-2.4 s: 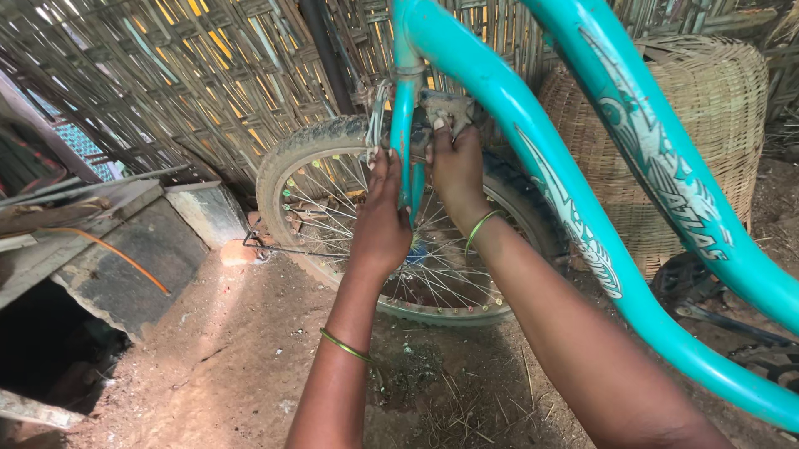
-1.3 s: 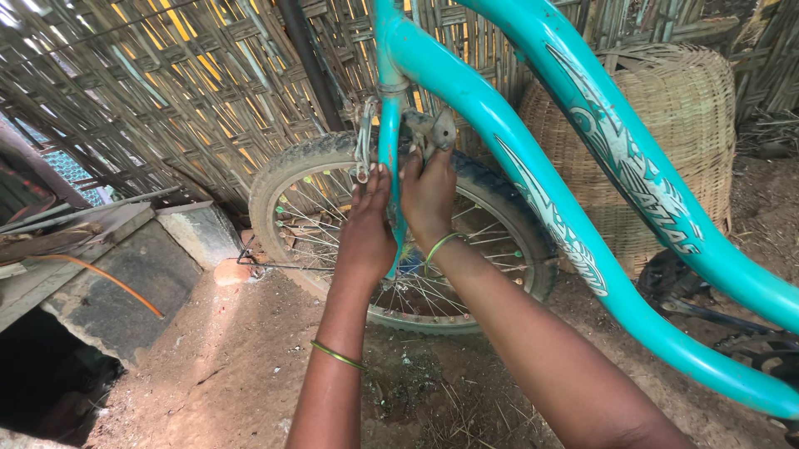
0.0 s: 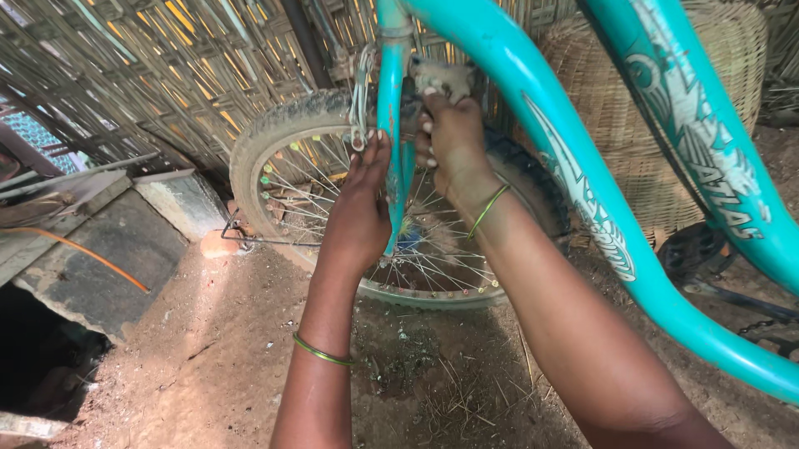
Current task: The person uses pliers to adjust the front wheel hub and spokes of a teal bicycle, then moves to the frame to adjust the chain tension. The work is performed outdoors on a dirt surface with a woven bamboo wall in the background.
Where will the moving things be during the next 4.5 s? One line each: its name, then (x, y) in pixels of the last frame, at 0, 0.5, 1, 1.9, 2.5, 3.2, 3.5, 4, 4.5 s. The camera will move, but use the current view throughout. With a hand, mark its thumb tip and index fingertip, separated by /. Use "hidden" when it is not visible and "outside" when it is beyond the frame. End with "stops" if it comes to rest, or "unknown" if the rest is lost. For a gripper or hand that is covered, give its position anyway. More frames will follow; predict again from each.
metal pliers with black handles: (438, 92) (428, 102) (441, 102) (436, 97) (438, 88) (431, 98) (437, 105) (424, 107) (425, 110)
left hand: (374, 204)/(385, 134) (372, 201)/(386, 133) (369, 207)/(383, 136) (383, 208)/(386, 135) (389, 211)/(386, 137) (387, 215)/(384, 137) (385, 212)/(386, 146) stops
right hand: (428, 93)/(433, 114) (415, 119)/(446, 102) (426, 98)/(427, 118) (419, 112)/(431, 104) (424, 89)/(433, 107) (412, 93)/(410, 108) (418, 100)/(420, 121) (412, 126)/(434, 112) (401, 114)/(408, 137)

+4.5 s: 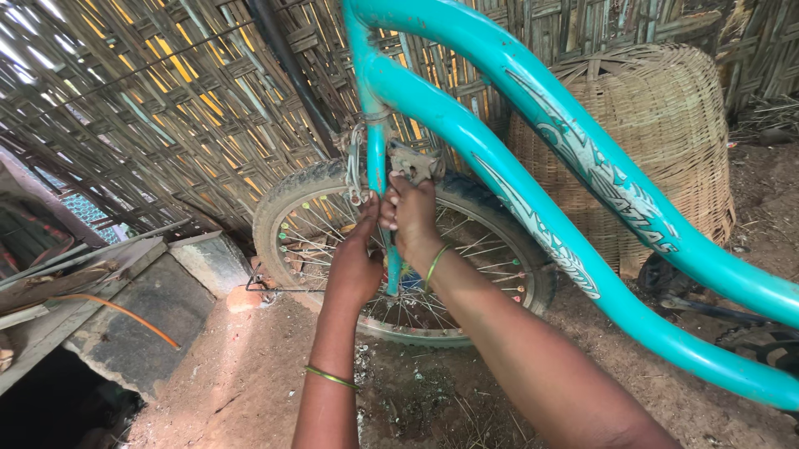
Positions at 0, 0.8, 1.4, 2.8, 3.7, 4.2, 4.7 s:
metal pliers with black handles: (411, 170) (417, 157) (400, 182) (434, 288) (367, 299) (344, 271) (324, 234)
left hand: (378, 255)/(376, 199) (380, 252)/(382, 196) (383, 255)/(372, 200) (352, 388)/(342, 359) (358, 275)/(364, 281) (334, 269)/(337, 248) (304, 286)/(315, 270)
right hand: (392, 173)/(399, 191) (400, 162)/(406, 178) (392, 195)/(400, 199) (455, 297)/(443, 276) (349, 320)/(360, 288) (342, 288)/(351, 251) (318, 251)/(326, 206)

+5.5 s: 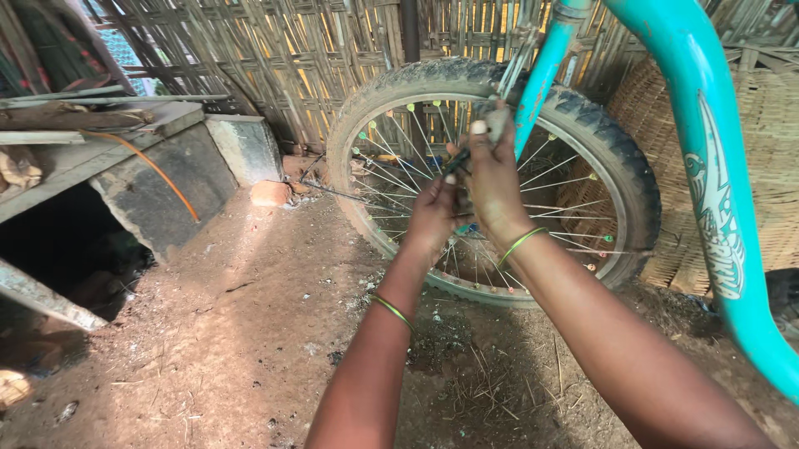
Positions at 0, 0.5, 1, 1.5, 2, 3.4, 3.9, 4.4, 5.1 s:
metal pliers with black handles: (474, 143) (464, 134) (456, 129) (476, 110) hidden (460, 140) (503, 107) (489, 117) (462, 133)
left hand: (452, 179)/(465, 183) (430, 158)/(439, 169) (425, 136)/(418, 115) (462, 86)/(429, 48) (583, 146)/(596, 124) (405, 136)/(378, 125) (572, 94)/(522, 17) (473, 77)/(426, 38) (388, 114)/(387, 107)
right hand: (476, 127)/(498, 101) (487, 145)/(500, 90) (480, 156)/(495, 127) (477, 149)/(494, 116) (484, 151)/(464, 136) (483, 162)/(496, 127) (469, 159)/(505, 124) (472, 155)/(499, 125) (477, 159)/(494, 121)

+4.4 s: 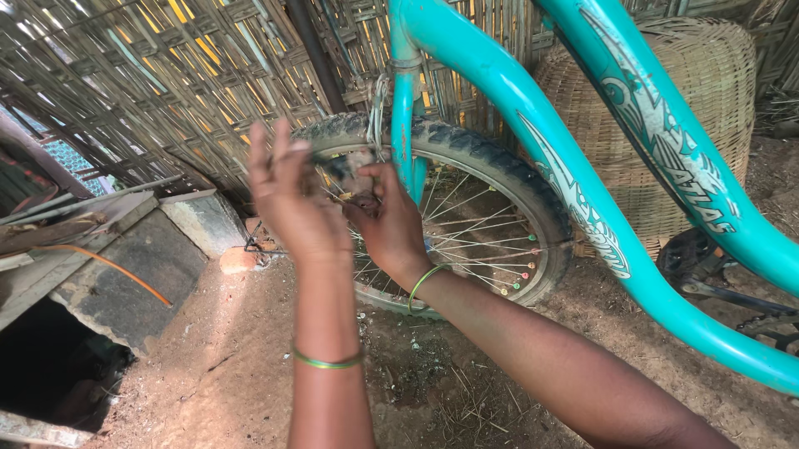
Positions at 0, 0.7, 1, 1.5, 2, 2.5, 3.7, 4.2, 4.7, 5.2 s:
metal pliers with black handles: (345, 175) (337, 190) (337, 183) (348, 188) (326, 173) (348, 193) (339, 146) (320, 195) (334, 196) (332, 183)
left hand: (304, 152)/(261, 126) (266, 189)/(274, 180) (266, 175)/(274, 162) (325, 166)/(314, 136) (319, 147)/(277, 119) (281, 179)/(283, 175) (389, 180)/(380, 144) (255, 179)/(246, 169) (273, 179)/(270, 175) (304, 166)/(284, 141)
right hand: (345, 208)/(364, 176) (345, 213)/(350, 177) (347, 208)/(352, 175) (356, 207)/(359, 171) (330, 218)/(339, 163) (360, 207)/(353, 186) (347, 220)/(361, 177) (336, 221)/(333, 173) (354, 217)/(356, 173) (349, 210)/(355, 165)

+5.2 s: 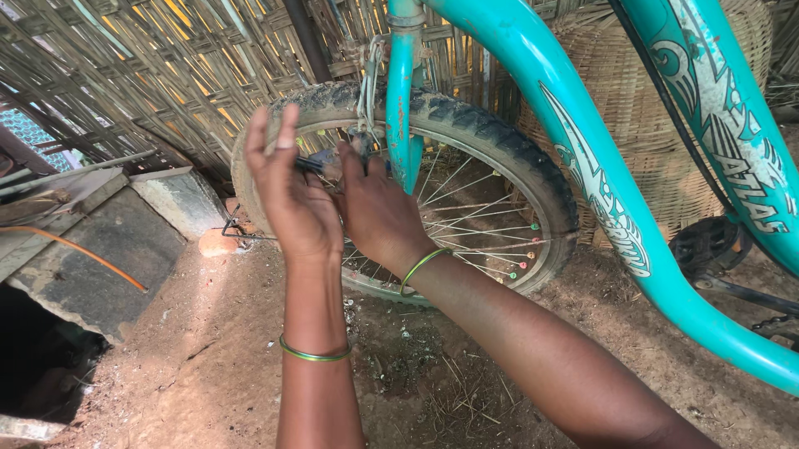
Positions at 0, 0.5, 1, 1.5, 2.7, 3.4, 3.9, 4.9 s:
metal pliers with black handles: (322, 165) (316, 134) (316, 159) (324, 175) (339, 127) (309, 172) (346, 141) outside
left hand: (288, 144)/(264, 113) (414, 180)/(388, 109) (301, 125)/(267, 100) (254, 146)/(243, 131) (394, 173)/(381, 132) (329, 223)/(321, 215) (407, 239)/(406, 228) outside
right hand: (341, 196)/(348, 144) (334, 210)/(355, 148) (336, 206)/(345, 139) (336, 205)/(347, 147) (314, 198)/(308, 178) (280, 160)/(280, 111) (339, 138)/(337, 90) outside

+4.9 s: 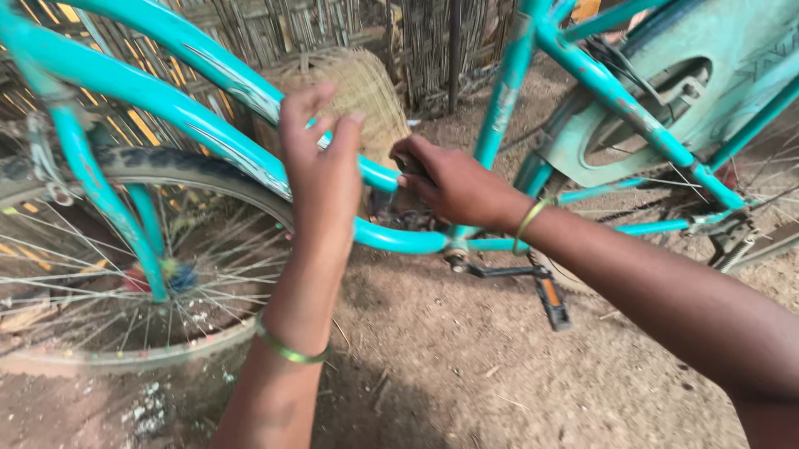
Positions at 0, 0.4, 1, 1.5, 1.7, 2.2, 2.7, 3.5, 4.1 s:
metal pliers with black handles: (404, 162) (474, 185) (510, 214) (497, 249) (486, 246) (472, 233) (461, 225) (477, 219) (504, 231)
left hand: (353, 110)/(328, 79) (514, 190)/(475, 158) (572, 262)/(580, 256) (488, 261)/(504, 263) (467, 250)/(483, 255) (450, 224)/(451, 227) (435, 214)/(428, 218) (470, 199)/(453, 189) (489, 243)/(478, 237)
right hand: (399, 180)/(397, 151) (476, 220)/(472, 198) (513, 231)/(516, 214) (485, 235)/(493, 220) (478, 228)/(495, 224) (490, 223)/(503, 231) (481, 216)/(493, 230) (488, 249)/(499, 238) (512, 241)/(520, 217)

